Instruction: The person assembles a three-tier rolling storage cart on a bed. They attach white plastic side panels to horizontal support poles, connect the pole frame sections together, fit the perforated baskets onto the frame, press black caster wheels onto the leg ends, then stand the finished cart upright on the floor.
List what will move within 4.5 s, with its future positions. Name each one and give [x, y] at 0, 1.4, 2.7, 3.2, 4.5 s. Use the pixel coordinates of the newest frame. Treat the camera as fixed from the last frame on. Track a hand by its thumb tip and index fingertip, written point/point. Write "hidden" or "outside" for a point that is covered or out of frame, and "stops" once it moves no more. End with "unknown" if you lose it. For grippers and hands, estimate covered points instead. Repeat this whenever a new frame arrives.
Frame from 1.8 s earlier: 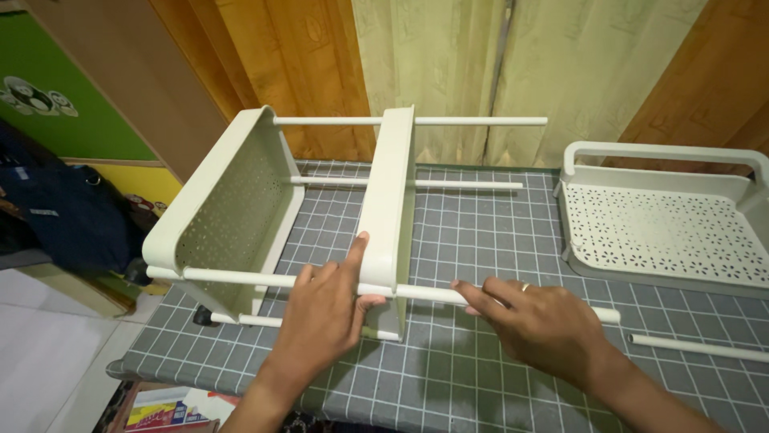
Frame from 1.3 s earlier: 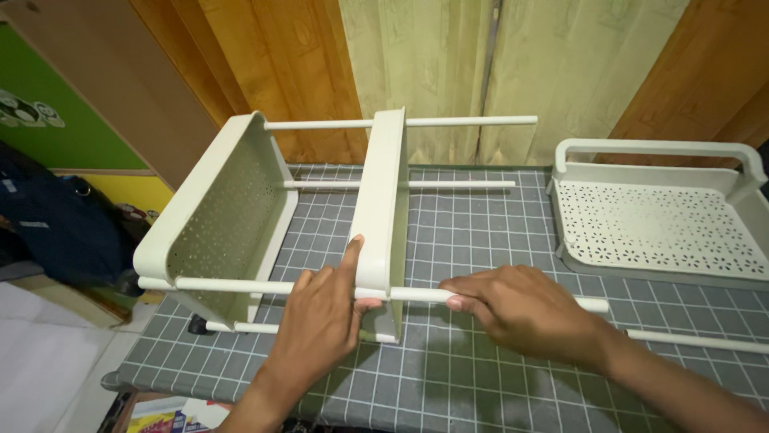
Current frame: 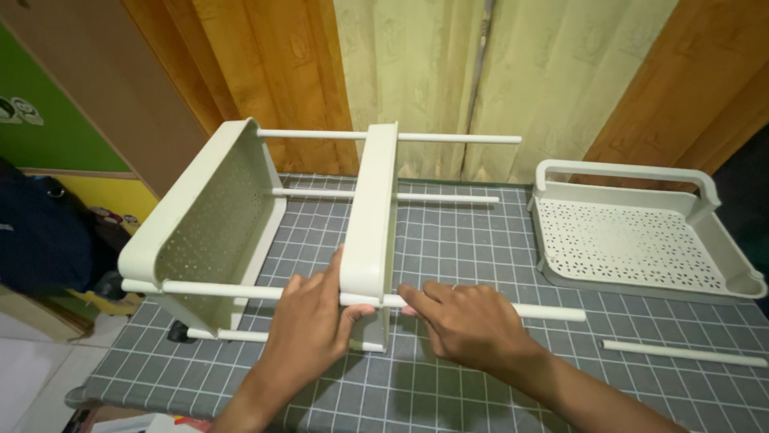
white support pole: [685, 354] [693, 356] [702, 318] [695, 361] [454, 363]
left hand: [368, 308]/[341, 247] [575, 346]/[579, 332] [612, 306]/[613, 293] [649, 345]/[652, 332] [379, 363]/[350, 340]
right hand: [418, 312]/[405, 290] [757, 354]/[763, 327] outside [748, 400]/[745, 380] [473, 375]/[457, 350]

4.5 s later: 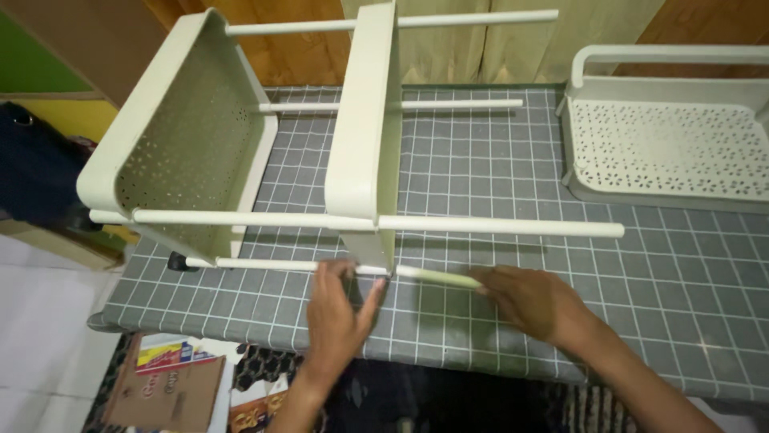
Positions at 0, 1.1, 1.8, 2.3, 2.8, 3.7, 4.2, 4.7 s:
white two-basket cart frame: [324, 150] [316, 157] [315, 170] [312, 184] [319, 174] [328, 144] [321, 148] [336, 155]
white support pole: [463, 281] [478, 278] [476, 276] [474, 274] [473, 275] [473, 267] [360, 285] [360, 285]
left hand: [382, 284]/[351, 262] [375, 276]/[366, 258] [377, 279]/[358, 263] [380, 277]/[366, 255] [381, 277]/[364, 255] [369, 277]/[349, 254] [301, 245]/[293, 241] [244, 201]/[221, 200]
right hand: [483, 293]/[466, 268] [484, 296]/[464, 275] [439, 290]/[431, 263] [430, 279]/[431, 284] [427, 289]/[422, 269] [435, 278]/[429, 244] [436, 289]/[416, 254] [433, 136]/[379, 109]

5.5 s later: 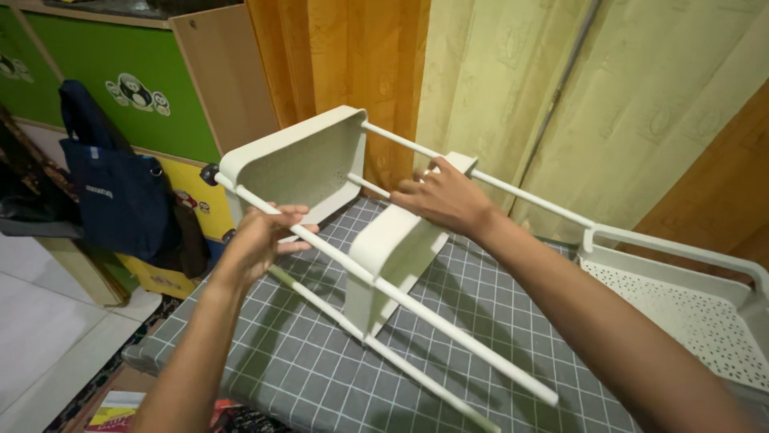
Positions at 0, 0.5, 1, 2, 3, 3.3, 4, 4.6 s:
white two-basket cart frame: [367, 247] [350, 246] [338, 224] [338, 224] [338, 224] [338, 224] [338, 224] [338, 237]
white support pole: [430, 384] [430, 384] [430, 384] [430, 384] [430, 384] [430, 384] [430, 384] [394, 378]
white perforated basket with handle: [679, 319] [679, 319] [679, 319] [681, 321] [742, 362] outside [708, 366] [643, 352]
left hand: [296, 216]/[284, 206] [278, 211]/[273, 206] [430, 267]/[429, 239] [601, 313]/[581, 302] [610, 283]/[597, 279] [665, 261]/[657, 256] [688, 169]/[647, 161] [401, 398]/[418, 375]
right hand: [414, 201]/[404, 197] [381, 199]/[375, 195] [558, 197]/[536, 161] outside outside outside outside [757, 400]/[707, 378]

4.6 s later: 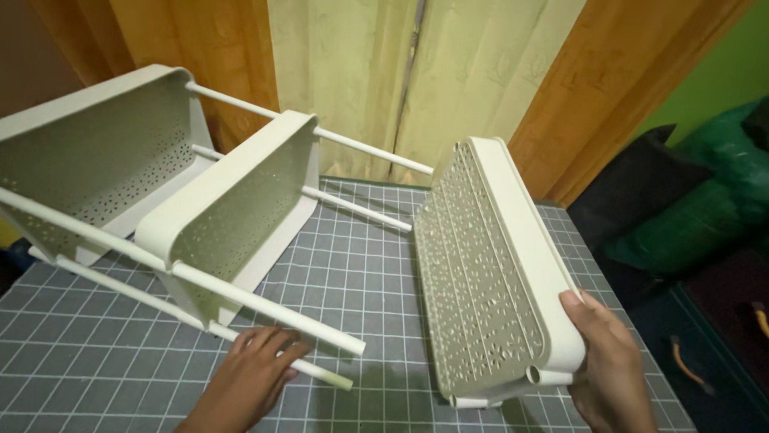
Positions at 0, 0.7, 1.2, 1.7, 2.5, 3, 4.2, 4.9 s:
white two-basket cart frame: [204, 216] [228, 201] [242, 204] [235, 197] [237, 201] [238, 201] [234, 197] [228, 197]
white support pole: [280, 356] [315, 325] stops
white perforated basket with handle: [495, 274] [485, 250] [460, 233] [452, 229] [453, 229] [446, 228] [436, 230] [442, 228]
left hand: [291, 374]/[305, 347] [328, 335]/[335, 329] [331, 336]/[339, 330] [332, 331]/[336, 321] [335, 327]/[335, 327] [331, 329]/[336, 329] [367, 343]/[379, 329] [374, 344]/[385, 336]
right hand: [571, 293]/[541, 284] [550, 259]/[530, 251] [522, 236]/[506, 228] [515, 230]/[500, 222] [519, 232]/[501, 226] [506, 232]/[493, 226] [418, 334]/[452, 293] [421, 347]/[422, 342]

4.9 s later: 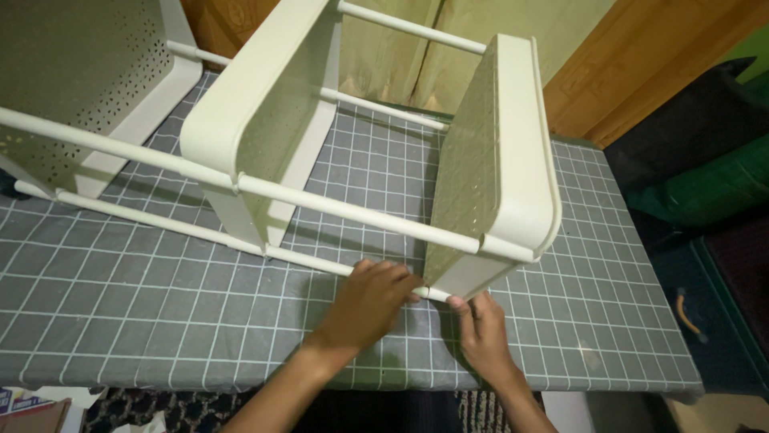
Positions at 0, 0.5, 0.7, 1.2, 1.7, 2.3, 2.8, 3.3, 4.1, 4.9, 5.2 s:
white two-basket cart frame: [234, 114] [228, 120] [227, 115] [223, 116] [226, 107] [230, 100] [238, 99] [242, 108] [240, 108] [259, 114] [251, 109]
left hand: [409, 295]/[421, 286] [406, 291]/[414, 287] [410, 293]/[420, 282] [448, 248]/[456, 231] [448, 245]/[455, 228] [458, 254]/[438, 227] [453, 246]/[429, 243] [451, 271]/[449, 239] [409, 288]/[406, 283] [446, 259]/[442, 221] [438, 238]/[421, 236]
right hand: [456, 297]/[454, 291] [448, 295]/[448, 295] [449, 298]/[450, 295] [530, 256]/[518, 233] [521, 253]/[514, 233] [511, 258]/[504, 223] [499, 253]/[500, 214] [487, 264]/[498, 232] [448, 286]/[440, 284] [527, 258]/[547, 206] [517, 237]/[520, 188]

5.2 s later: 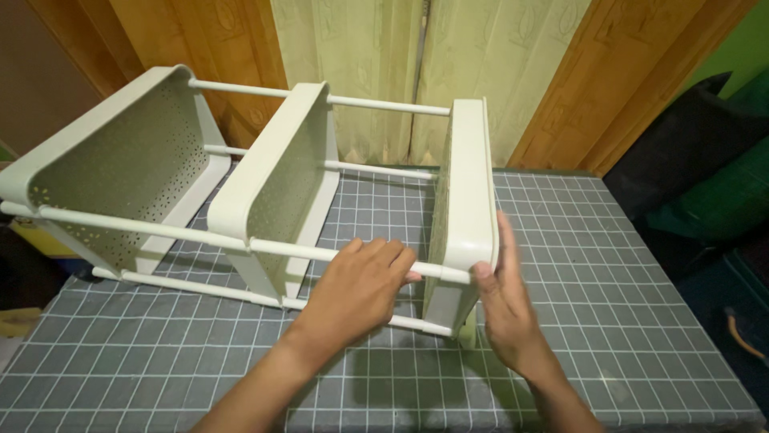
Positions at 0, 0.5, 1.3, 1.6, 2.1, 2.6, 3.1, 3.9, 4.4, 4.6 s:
white two-basket cart frame: [250, 190] [251, 183] [266, 197] [262, 198] [233, 138] [226, 186] [228, 197] [208, 194] [211, 191] [217, 186]
white support pole: [344, 257] [343, 254] [355, 304] stops
white perforated basket with handle: [464, 207] [462, 203] [461, 213] [464, 215] [484, 155] [474, 192] [479, 214] [489, 213] stops
left hand: [415, 272]/[401, 273] [409, 271]/[400, 275] [296, 160]/[260, 135] [283, 153]/[267, 146] [251, 164]/[219, 112] [276, 250]/[213, 204] [261, 290]/[199, 290] [460, 184]/[472, 163] [472, 175]/[459, 169] [470, 170]/[446, 170]
right hand: [480, 264]/[484, 222] [469, 263]/[448, 259] [474, 177]/[463, 166] [474, 184]/[462, 165] [486, 211]/[487, 160] [460, 280]/[463, 251] [459, 315]/[479, 275] [536, 202]/[546, 155] [574, 182]/[545, 151] [550, 181]/[546, 141]

